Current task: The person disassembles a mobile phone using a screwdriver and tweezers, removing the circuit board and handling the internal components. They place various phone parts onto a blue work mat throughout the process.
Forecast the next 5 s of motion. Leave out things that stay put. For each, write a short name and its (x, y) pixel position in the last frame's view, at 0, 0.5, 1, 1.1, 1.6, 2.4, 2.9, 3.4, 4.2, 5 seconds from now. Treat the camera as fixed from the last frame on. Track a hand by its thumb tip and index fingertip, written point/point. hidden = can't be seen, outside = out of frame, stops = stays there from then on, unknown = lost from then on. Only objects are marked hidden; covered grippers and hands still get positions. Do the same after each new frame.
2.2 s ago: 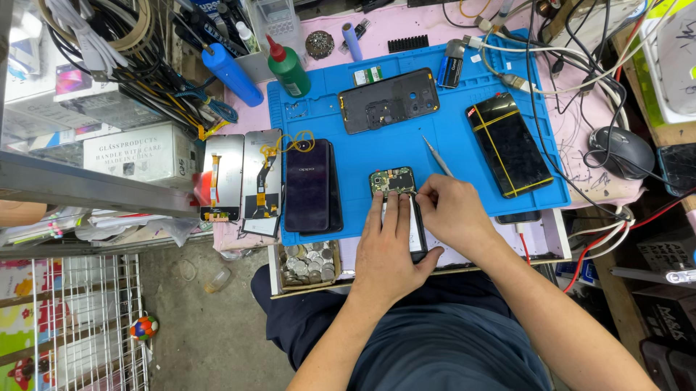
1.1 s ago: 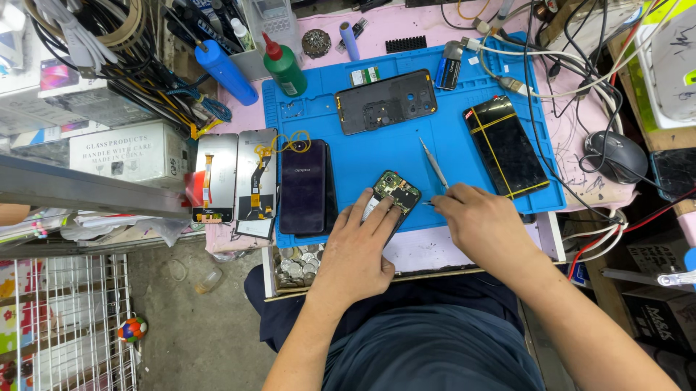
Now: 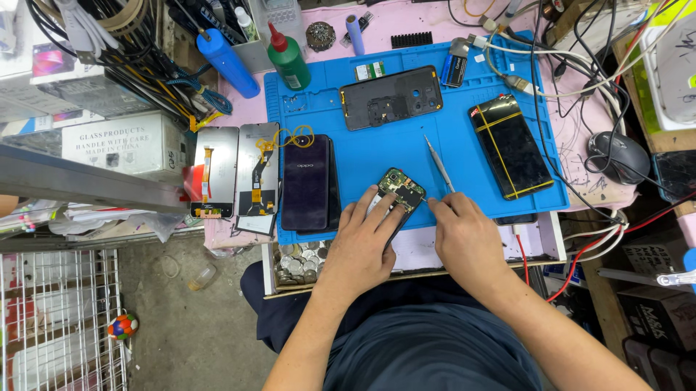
opened black phone body with battery: (388, 207) (388, 207) (388, 206) (389, 206) (390, 207) (390, 206) (394, 195) (402, 205) stops
green phone circuit board: (402, 188) (403, 188) (403, 187) (404, 187) (406, 187) (421, 158) (445, 179) (456, 236) (480, 247) (477, 255)
black tweezers: hidden hidden (438, 209) (445, 208) (481, 206) (473, 174) (498, 216) (526, 266) hidden (513, 278)
left hand: (385, 245)/(401, 205) (384, 246)/(403, 207) (386, 245)/(403, 208) (386, 244)/(403, 207) (390, 249)/(399, 208) (388, 242)/(405, 205) (417, 233)/(411, 192) (434, 242)/(426, 219) (461, 276)/(444, 216) (443, 273)/(416, 236)
right hand: (441, 217)/(432, 201) (442, 210)/(427, 197) (431, 210)/(430, 179) (414, 212)/(428, 182) (414, 216)/(425, 185) (441, 164)/(438, 160) (483, 187)/(470, 188) (487, 253)/(476, 234) (464, 267)/(466, 262) (462, 278)/(465, 269)

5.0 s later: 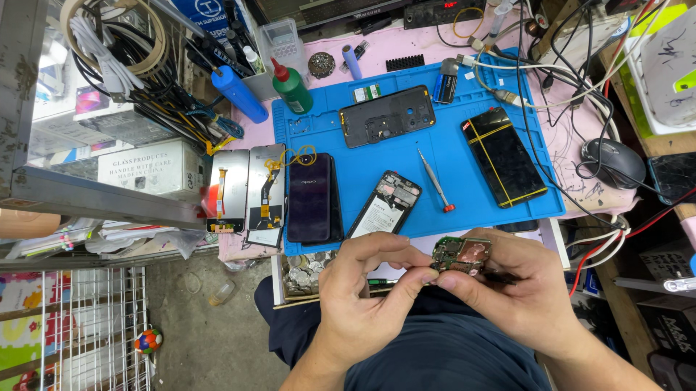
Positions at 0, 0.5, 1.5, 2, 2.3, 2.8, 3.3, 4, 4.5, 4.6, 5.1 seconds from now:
green phone circuit board: (460, 256) (451, 256) (443, 251) (446, 248) (448, 249) (462, 256) (465, 260) (449, 249) (445, 246) (445, 248) (443, 252)
black tweezers: (498, 278) (484, 259) (488, 255) (490, 254) (486, 251) (493, 265) hidden hidden (472, 282) (472, 282) (466, 284)
left hand: (426, 273)/(399, 239) (421, 267)/(390, 243) (413, 256)/(375, 236) (417, 256)/(380, 236) (420, 260)/(382, 244) (429, 279)/(390, 261) (435, 278)/(396, 260) (437, 251)/(423, 243) (432, 248)/(424, 240) (436, 250)/(424, 244) (439, 253)/(424, 253)
right hand: (450, 280)/(453, 271) (448, 277)/(444, 266) (467, 249)/(448, 248) (455, 259)/(447, 248) (450, 257)/(444, 250) (450, 275)/(456, 269) (453, 273)/(462, 275) (442, 263)/(445, 238) (435, 255)/(441, 229) (436, 256)/(440, 230) (437, 261)/(436, 232)

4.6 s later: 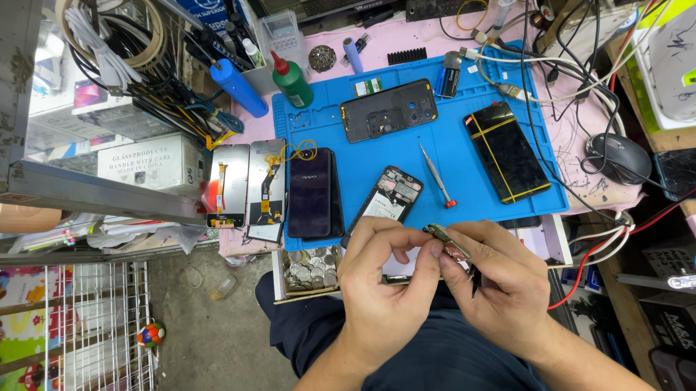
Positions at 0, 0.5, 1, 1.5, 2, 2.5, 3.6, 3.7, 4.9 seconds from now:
green phone circuit board: (448, 244) (446, 248) (454, 259) (453, 252) (455, 256) (453, 255) (458, 279) (459, 278) (450, 265)
black tweezers: (475, 279) (469, 281) (497, 264) (489, 279) (489, 283) (494, 271) (488, 267) (485, 265) (471, 243)
left hand: (438, 246)/(426, 241) (442, 249)/(427, 249) (393, 269)/(355, 256) (434, 267)/(395, 244) (436, 264)/(392, 235) (442, 267)/(407, 221) (420, 279)/(458, 256) (427, 277)/(447, 263) (418, 262)/(440, 242)
right hand: (438, 253)/(443, 227) (439, 257)/(438, 228) (457, 278)/(456, 283) (446, 274)/(445, 255) (445, 274)/(451, 245) (459, 269)/(450, 255) (451, 277)/(451, 279) (447, 278)/(453, 282) (449, 255)/(429, 253)

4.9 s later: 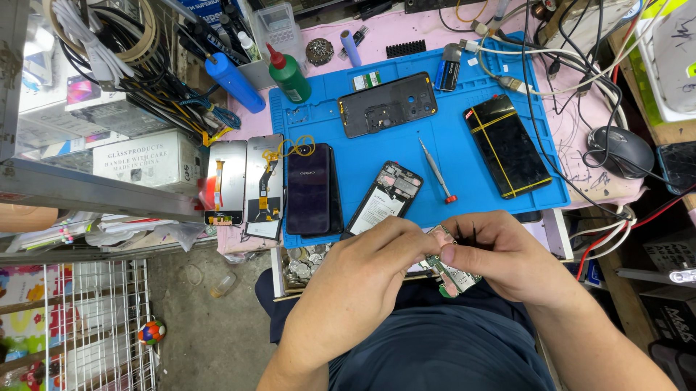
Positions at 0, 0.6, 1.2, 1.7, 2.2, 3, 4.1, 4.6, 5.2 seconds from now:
opened black phone body with battery: (384, 204) (384, 204) (384, 204) (384, 204) (384, 204) (384, 204) (389, 198) (391, 198) (396, 217)
green phone circuit board: (448, 262) (446, 260) (450, 262) (448, 264) (448, 257) (455, 239) (417, 167) (417, 167) (407, 181)
black tweezers: (470, 239) (468, 243) (470, 243) (472, 246) (472, 244) (478, 233) (460, 168) (469, 176) (462, 190)
left hand: (415, 259)/(438, 239) (415, 268)/(443, 238) (424, 267)/(442, 241) (429, 267)/(439, 231) (424, 259)/(429, 218) (432, 256)/(430, 216) (407, 227)/(368, 177) (410, 224)/(373, 178) (397, 219)/(386, 166)
right hand: (447, 251)/(427, 249) (437, 261)/(433, 258) (444, 265)/(440, 261) (448, 266)/(431, 255) (442, 263)/(440, 256) (450, 252)/(450, 246) (437, 169)/(441, 158) (439, 175)/(440, 164) (434, 185)/(431, 172)

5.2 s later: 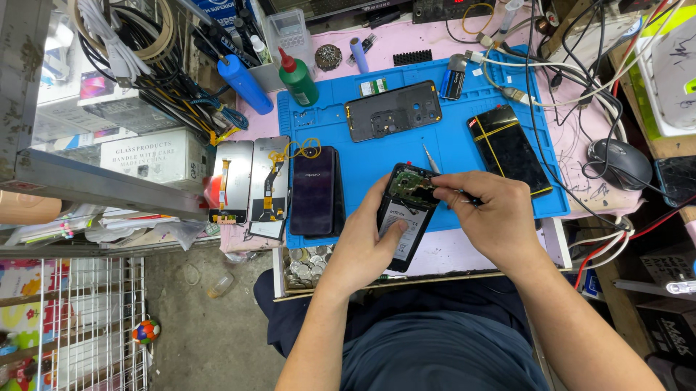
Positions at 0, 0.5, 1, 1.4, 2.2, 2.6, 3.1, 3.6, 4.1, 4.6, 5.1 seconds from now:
opened black phone body with battery: (403, 219) (409, 222) (407, 231) (409, 237) (416, 238) (417, 249) (421, 247) (421, 246) (430, 244) stops
green phone circuit board: (414, 186) (414, 189) (413, 200) (417, 207) (428, 211) (430, 215) (424, 212) (419, 210) (426, 212) stops
black tweezers: (468, 197) (460, 204) (471, 202) (476, 204) (479, 214) (478, 211) (477, 212) (476, 213) (480, 221) stops
left hand: (404, 223)/(394, 170) (389, 200)/(398, 187) (387, 199)/(395, 209) (388, 203)/(402, 211) (398, 209)/(407, 218) (403, 217)/(408, 226) (402, 226)/(412, 210) (408, 235)/(408, 208) (416, 240)/(414, 212) (416, 237)/(411, 204) (418, 241)/(414, 210)
right hand: (441, 191)/(438, 178) (438, 193)/(437, 175) (433, 202)/(437, 184) (440, 212)/(435, 211) (449, 228)/(439, 207) (442, 226)/(435, 211) (429, 215)/(428, 214) (453, 232)/(440, 212) (453, 230)/(449, 218) stops

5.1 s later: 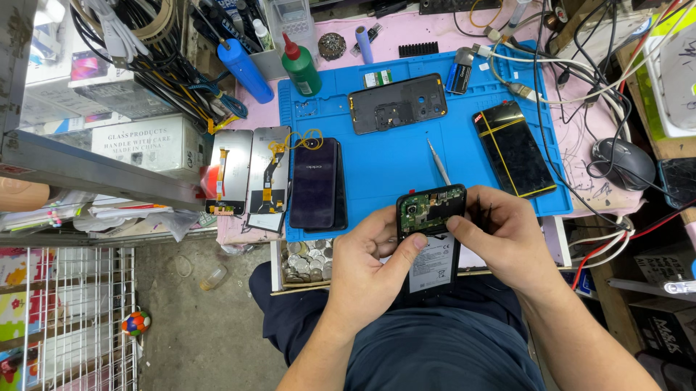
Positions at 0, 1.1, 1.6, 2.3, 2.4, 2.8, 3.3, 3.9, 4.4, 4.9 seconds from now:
left hand: (422, 237)/(417, 207) (421, 241)/(415, 208) (421, 242)/(414, 209) (414, 225)/(406, 205) (415, 226)/(407, 205) (421, 229)/(410, 205) (424, 233)/(412, 207) stops
right hand: (453, 223)/(448, 214) (454, 226)/(447, 218) (450, 225)/(444, 218) (438, 228)/(437, 209) (439, 224)/(436, 209) (441, 220)/(440, 211) (444, 223)/(436, 205) (443, 226)/(437, 208) stops

